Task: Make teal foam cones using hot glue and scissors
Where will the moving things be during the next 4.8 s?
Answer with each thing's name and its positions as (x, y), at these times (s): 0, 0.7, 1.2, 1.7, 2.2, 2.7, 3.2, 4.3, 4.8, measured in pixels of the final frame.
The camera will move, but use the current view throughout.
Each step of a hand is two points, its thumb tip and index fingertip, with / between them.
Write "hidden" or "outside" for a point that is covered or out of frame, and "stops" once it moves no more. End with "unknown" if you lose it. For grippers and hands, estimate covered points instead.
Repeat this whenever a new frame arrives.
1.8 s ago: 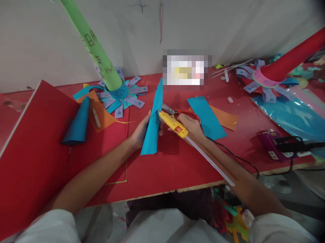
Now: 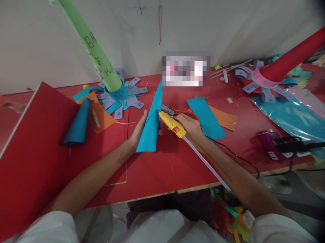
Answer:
left hand: (149, 108)/(160, 121) (149, 111)/(159, 113) (152, 112)/(158, 118) (149, 110)/(159, 121) (154, 114)/(158, 122) (152, 112)/(160, 119) (152, 112)/(164, 119) (151, 107)/(162, 122) (151, 107)/(165, 119)
right hand: (172, 125)/(171, 122) (172, 124)/(171, 121) (171, 125)/(171, 121) (171, 124)/(171, 121) (166, 127)/(172, 124) (166, 128)/(172, 125) (166, 127)/(175, 126) (166, 128)/(177, 128) (166, 128)/(178, 129)

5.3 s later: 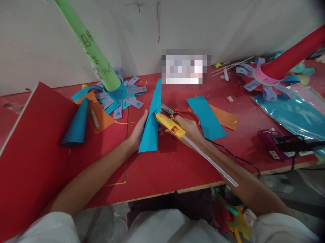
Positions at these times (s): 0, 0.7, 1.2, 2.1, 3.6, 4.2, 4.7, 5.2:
left hand: (150, 107)/(162, 120) (150, 111)/(162, 113) (149, 112)/(160, 114) (149, 111)/(161, 116) (151, 111)/(162, 117) stops
right hand: (165, 128)/(177, 128) (172, 123)/(177, 125) (172, 124)/(176, 124) (169, 127)/(175, 128) (169, 127)/(177, 130) (168, 126)/(178, 130) (168, 129)/(176, 133) (169, 130)/(178, 135)

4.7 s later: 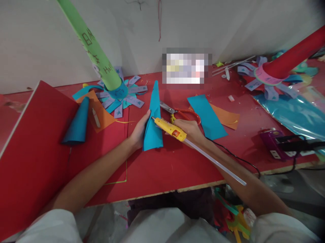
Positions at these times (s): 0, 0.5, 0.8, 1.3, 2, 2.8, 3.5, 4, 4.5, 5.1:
teal foam cone: (153, 122) (153, 121) (153, 120) (155, 120) (153, 119) (153, 119) (155, 118) (156, 117) (153, 112) (153, 106)
yellow hot glue gun: (171, 130) (172, 131) (172, 130) (174, 126) (174, 126) (181, 118) (203, 111) (217, 110) (222, 113) (222, 113)
left hand: (151, 109)/(163, 117) (151, 109)/(164, 117) (151, 110)/(162, 117) (152, 110)/(161, 115) (149, 109)/(157, 116) (150, 108)/(161, 113) (151, 110)/(163, 114) (150, 108)/(158, 108) (150, 109)/(152, 107) (138, 89)/(146, 95)
right hand: (169, 128)/(177, 132) (170, 130)/(178, 134) (171, 129)/(178, 133) (169, 127)/(182, 131) (168, 128)/(170, 125) (173, 122)/(177, 119) (206, 116)/(205, 108) (213, 108)/(213, 98) (165, 120)/(159, 106) (162, 121)/(162, 106)

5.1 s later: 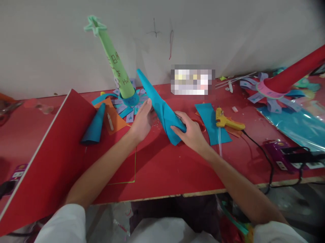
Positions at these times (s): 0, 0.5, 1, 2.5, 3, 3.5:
teal foam cone: (163, 113) (150, 109) (153, 108) (160, 116) (159, 116) (158, 112)
left hand: (152, 98)/(158, 103) (130, 87)/(139, 89) (129, 87)/(141, 89) (140, 90)/(148, 89) (139, 90)/(147, 94) (134, 88)/(142, 90)
right hand: (171, 126)/(171, 113) (192, 114)/(187, 124) (176, 125)/(169, 120) unknown

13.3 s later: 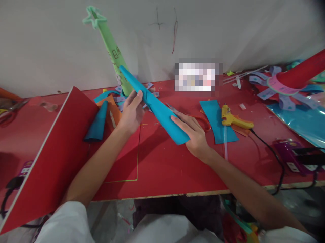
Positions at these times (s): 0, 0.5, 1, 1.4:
teal foam cone: (156, 108) (156, 108) (152, 113) (169, 137)
left hand: (143, 90)/(147, 93) (139, 86)/(146, 90) (130, 85)/(139, 91) (168, 110)/(170, 111)
right hand: (181, 130)/(173, 117) (183, 127)/(173, 118) (188, 120)/(182, 114) (168, 134)/(161, 128)

